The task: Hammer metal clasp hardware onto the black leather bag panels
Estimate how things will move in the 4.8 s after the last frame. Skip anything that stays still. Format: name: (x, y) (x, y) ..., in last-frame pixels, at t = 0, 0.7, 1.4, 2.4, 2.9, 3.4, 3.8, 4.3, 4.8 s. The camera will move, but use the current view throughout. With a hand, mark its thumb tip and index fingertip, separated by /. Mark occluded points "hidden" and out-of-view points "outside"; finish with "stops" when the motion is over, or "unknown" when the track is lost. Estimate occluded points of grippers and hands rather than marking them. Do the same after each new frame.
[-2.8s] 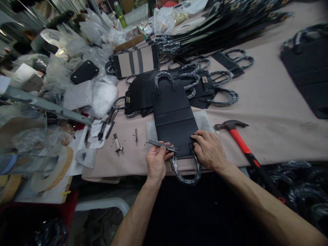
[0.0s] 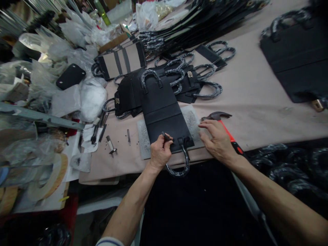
red and black claw hammer: (235, 144) (236, 151) (215, 140) (231, 139) stops
flat metal slot punch: (167, 137) (169, 139) (169, 137) (170, 139) (150, 131) (127, 139) (128, 142) (130, 143) (131, 144)
left hand: (169, 141)/(171, 139) (171, 142)/(173, 139) (170, 142)/(173, 138) (173, 142)/(173, 139) (154, 129)/(153, 130) (130, 138)/(130, 137) (131, 141)/(132, 143) (128, 145)/(129, 146) (129, 138)/(127, 140)
right hand: (202, 132)/(198, 127) (220, 138)/(221, 137) (210, 141)/(209, 143) (204, 132)/(202, 122) (182, 140)/(177, 132) stops

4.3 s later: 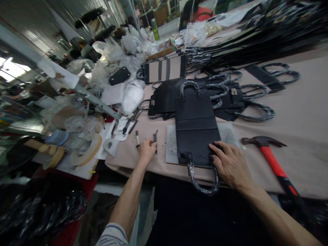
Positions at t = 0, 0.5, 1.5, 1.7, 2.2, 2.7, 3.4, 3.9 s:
thin round metal hole punch: (155, 136) (155, 136) (195, 143) (196, 145) (197, 147) (196, 147) (199, 151) (200, 152)
left hand: (154, 143)/(154, 144) (155, 137)/(153, 139) (199, 145)/(194, 142) (199, 145)/(196, 146) (197, 146)/(197, 148) (197, 147)/(198, 149) (200, 151)/(203, 154) (201, 153)/(204, 155)
right hand: (213, 155)/(209, 146) (212, 155)/(209, 145) (213, 154)/(208, 144) (213, 154)/(209, 144) (213, 154)/(209, 144) (213, 154)/(209, 144) (259, 160)/(265, 153) (270, 165)/(270, 175)

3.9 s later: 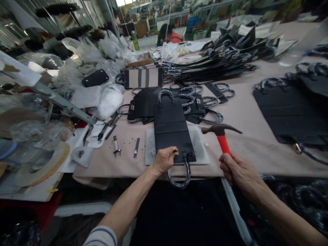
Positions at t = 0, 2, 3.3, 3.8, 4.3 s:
red and black claw hammer: (230, 164) (231, 155) stops
thin round metal hole punch: (175, 151) (176, 156) hidden hidden (154, 138)
black leather bag panel with handles: (171, 128) (171, 128) (181, 118) (311, 96) (326, 108)

